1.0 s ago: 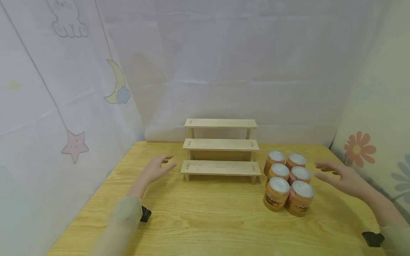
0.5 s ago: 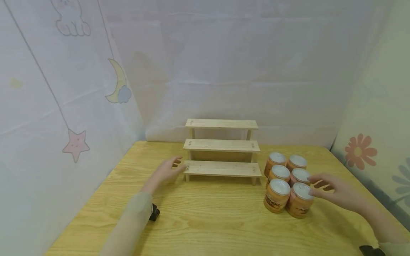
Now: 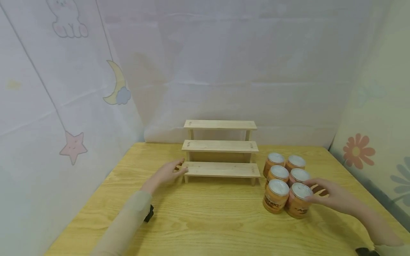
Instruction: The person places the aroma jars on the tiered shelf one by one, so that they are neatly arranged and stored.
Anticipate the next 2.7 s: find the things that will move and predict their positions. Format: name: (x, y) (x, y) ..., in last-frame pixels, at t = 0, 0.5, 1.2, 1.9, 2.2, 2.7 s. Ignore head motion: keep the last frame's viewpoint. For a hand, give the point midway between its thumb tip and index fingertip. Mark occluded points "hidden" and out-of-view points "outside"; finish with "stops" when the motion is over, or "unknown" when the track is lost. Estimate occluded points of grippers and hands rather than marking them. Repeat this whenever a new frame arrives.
orange aroma jar with silver lid: (299, 201) (299, 201) (299, 201) (306, 185) (303, 174) (289, 151)
right hand: (299, 192) (295, 193) (294, 196) (301, 178) (299, 165) (285, 143)

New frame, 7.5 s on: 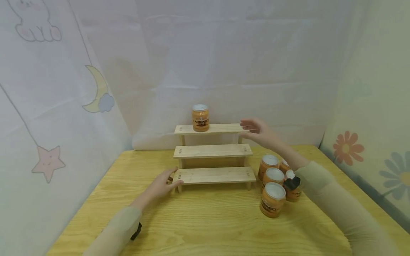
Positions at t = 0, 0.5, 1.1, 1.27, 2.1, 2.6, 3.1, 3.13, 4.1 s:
orange aroma jar with silver lid: (272, 200) (272, 200) (272, 200) (272, 201) (273, 201) (275, 203) (273, 174) (273, 171) (250, 120)
right hand: (235, 127) (259, 154) (268, 187) (267, 190) (267, 194) (268, 195) (269, 166) (269, 164) (248, 112)

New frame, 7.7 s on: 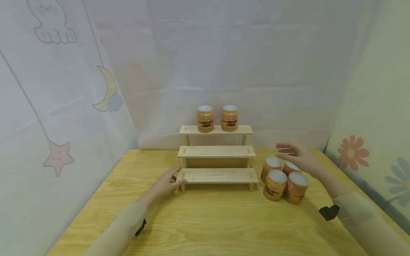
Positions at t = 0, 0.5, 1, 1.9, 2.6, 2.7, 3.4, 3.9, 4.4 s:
orange aroma jar with silver lid: (295, 188) (295, 188) (295, 188) (296, 191) (304, 181) (304, 176) (279, 152) (255, 141) (231, 138)
right hand: (271, 150) (288, 168) (291, 176) (291, 184) (300, 176) (300, 171) (275, 147) (250, 136) (227, 132)

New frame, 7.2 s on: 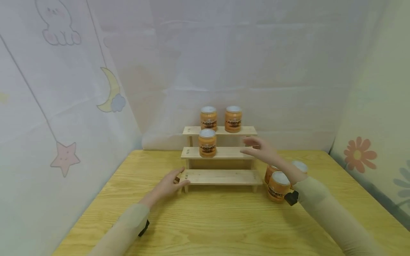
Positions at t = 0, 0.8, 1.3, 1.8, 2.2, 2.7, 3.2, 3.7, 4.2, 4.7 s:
orange aroma jar with silver lid: (278, 187) (278, 187) (277, 188) (278, 191) (279, 191) (280, 190) (277, 174) (260, 154) (245, 145) (237, 143)
right hand: (237, 145) (269, 169) (271, 175) (273, 177) (275, 182) (276, 182) (274, 166) (255, 147) (241, 136) (232, 135)

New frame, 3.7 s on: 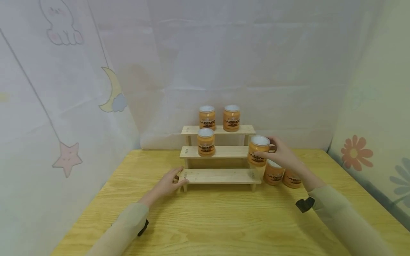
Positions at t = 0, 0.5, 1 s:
orange aroma jar with silver lid: (258, 151) (244, 143) (236, 141)
right hand: (254, 145) (239, 134) (230, 134)

